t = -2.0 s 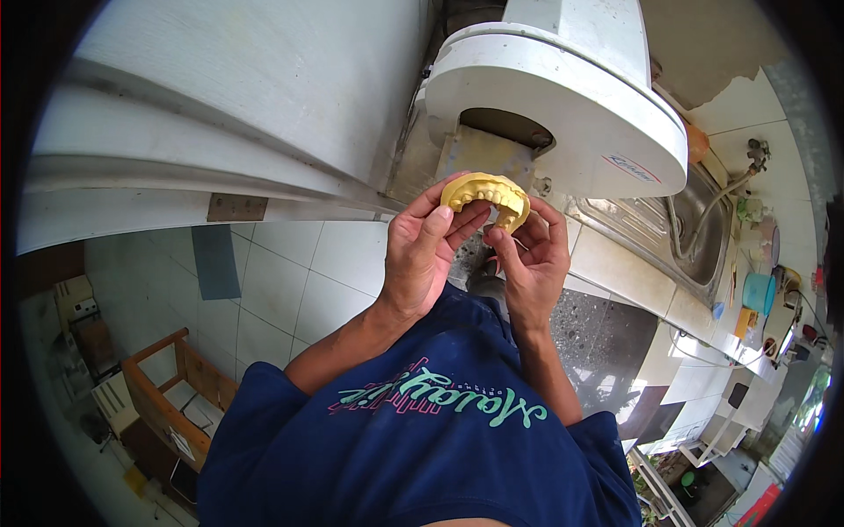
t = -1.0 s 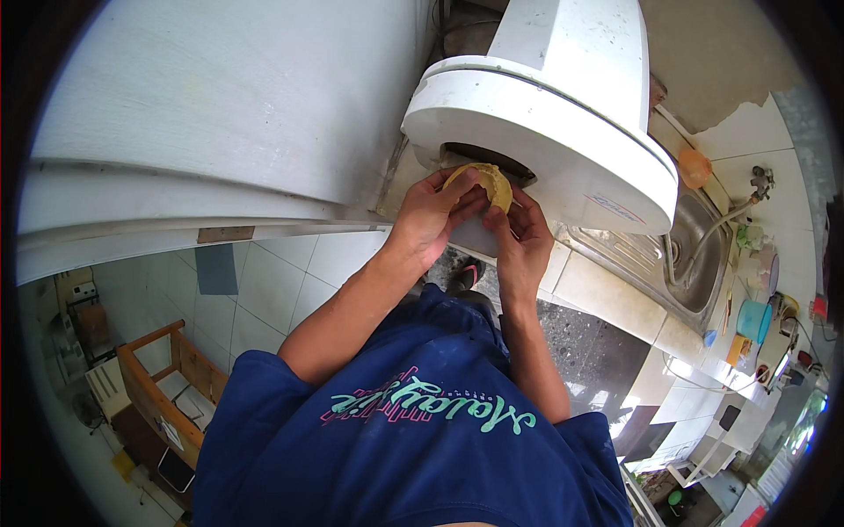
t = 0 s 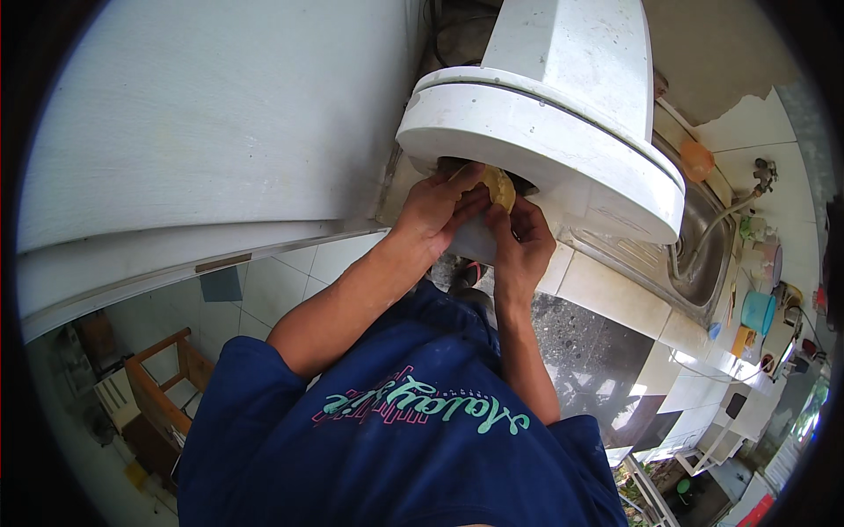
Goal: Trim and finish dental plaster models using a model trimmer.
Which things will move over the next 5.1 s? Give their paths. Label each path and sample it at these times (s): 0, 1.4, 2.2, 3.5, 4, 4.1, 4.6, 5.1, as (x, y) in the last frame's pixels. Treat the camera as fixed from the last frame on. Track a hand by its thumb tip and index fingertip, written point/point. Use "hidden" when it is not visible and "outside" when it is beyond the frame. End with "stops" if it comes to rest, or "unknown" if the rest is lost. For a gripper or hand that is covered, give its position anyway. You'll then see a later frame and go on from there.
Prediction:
yellow dental plaster model: (492, 183) (480, 202) (480, 211) (487, 225) (479, 199) (477, 191) (472, 183) (467, 187)
left hand: (476, 168)/(477, 170) (442, 218)/(460, 183) (442, 233)/(457, 194) (472, 240)/(463, 209) (464, 198)/(467, 188) (457, 185)/(468, 180) (451, 173)/(464, 179) (449, 175)/(458, 180)
right hand: (498, 208)/(506, 196) (507, 218)/(497, 195) (505, 230)/(494, 205) (511, 235)/(513, 198) (511, 211)/(510, 188) (516, 206)/(509, 188) (512, 195)/(498, 189) (510, 185)/(493, 187)

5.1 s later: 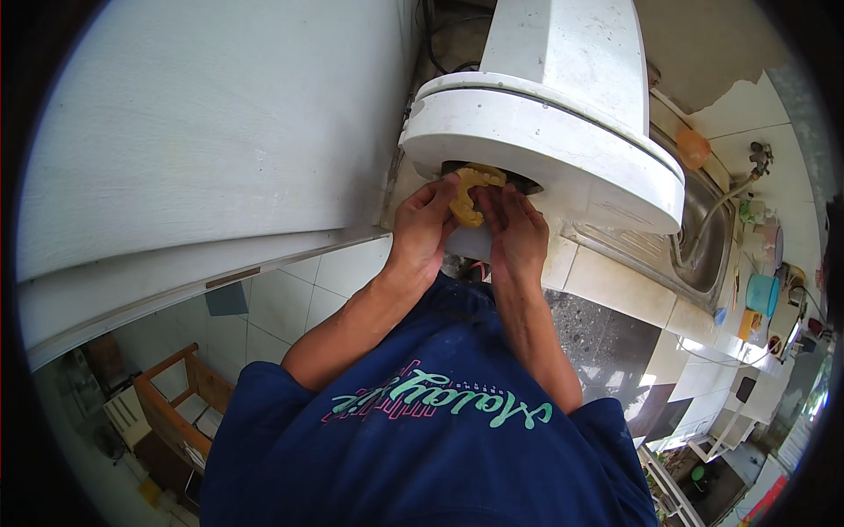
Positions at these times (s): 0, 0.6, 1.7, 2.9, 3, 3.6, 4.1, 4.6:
left hand: (453, 178)/(462, 183) (456, 177)/(462, 186) (452, 176)/(462, 179) (455, 168)/(466, 172) (455, 167)/(468, 169) (456, 168)/(469, 171) (447, 171)/(459, 173) (456, 204)/(460, 192)

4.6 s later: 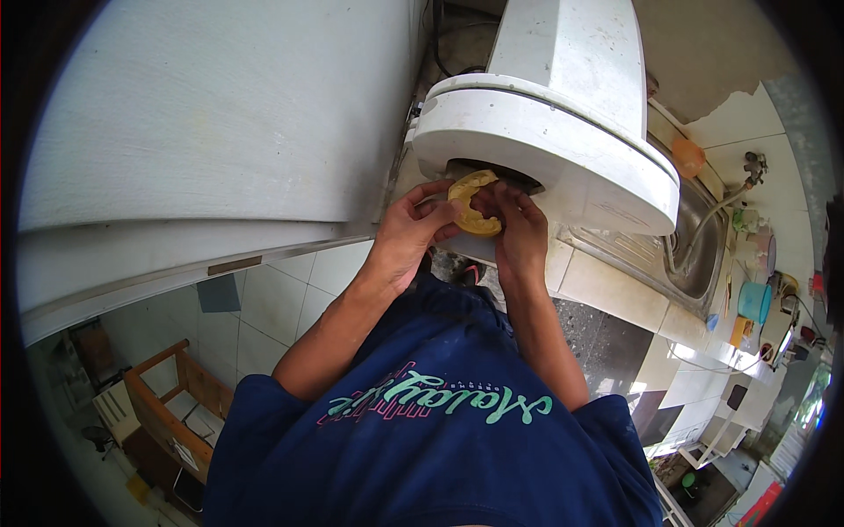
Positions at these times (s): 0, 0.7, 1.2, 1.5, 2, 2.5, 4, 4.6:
yellow dental plaster model: (468, 202) (475, 192) (474, 188) (475, 188) (484, 186) (491, 182) (493, 198) (471, 199)
left hand: (458, 203)/(461, 192) (463, 170)/(473, 179) (456, 163)/(467, 174) (454, 168)/(465, 174) (459, 172)/(468, 175) (461, 179)/(472, 177) (480, 180)/(487, 181) (481, 215)/(461, 190)
right hand: (500, 188)/(488, 185) (502, 195)/(491, 179) (502, 198)/(491, 176) (501, 196)/(490, 177) (498, 196)/(490, 176) (504, 200)/(491, 182) (505, 205)/(500, 182) (505, 209)/(502, 197)

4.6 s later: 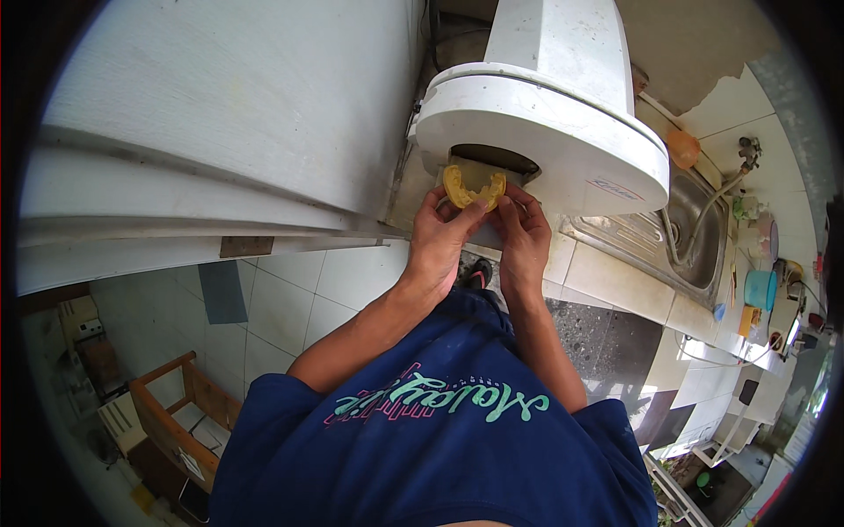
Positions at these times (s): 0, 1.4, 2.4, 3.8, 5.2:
yellow dental plaster model: (472, 191) (467, 177) (471, 175) (473, 175) (484, 213)
left hand: (483, 204)/(462, 184) (485, 170)/(474, 170) (487, 177)/(464, 165) (473, 189)/(455, 175) (460, 235)/(473, 201)
right hand: (506, 199)/(502, 189) (501, 188)/(493, 174) (505, 195)/(498, 175) (503, 193)/(499, 174) (509, 229)/(513, 203)

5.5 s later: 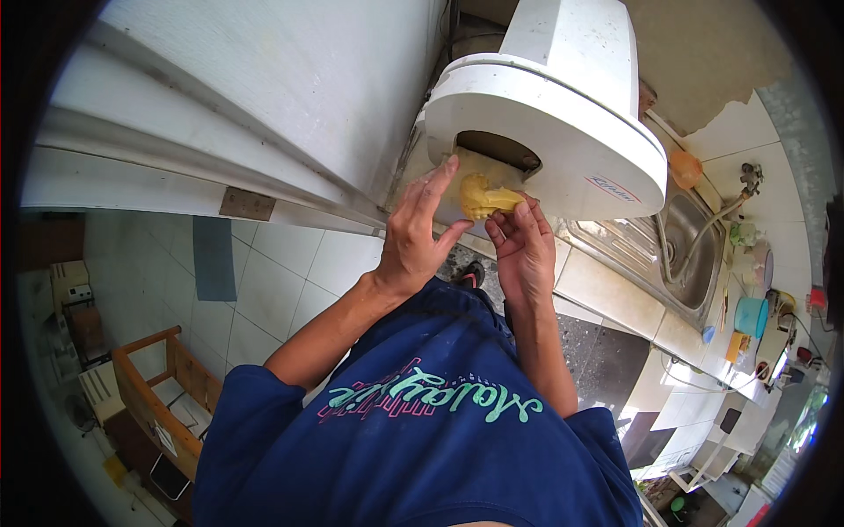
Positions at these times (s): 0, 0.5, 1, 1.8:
yellow dental plaster model: (485, 198) (492, 182) (490, 164) (487, 158)
left hand: (460, 215)/(456, 162) (473, 186)/(467, 167) (480, 167)/(474, 162) (482, 161)/(473, 156)
right hand: (524, 204)/(514, 190) (532, 190)/(515, 181) (512, 175)/(504, 172) (507, 167)/(504, 162)

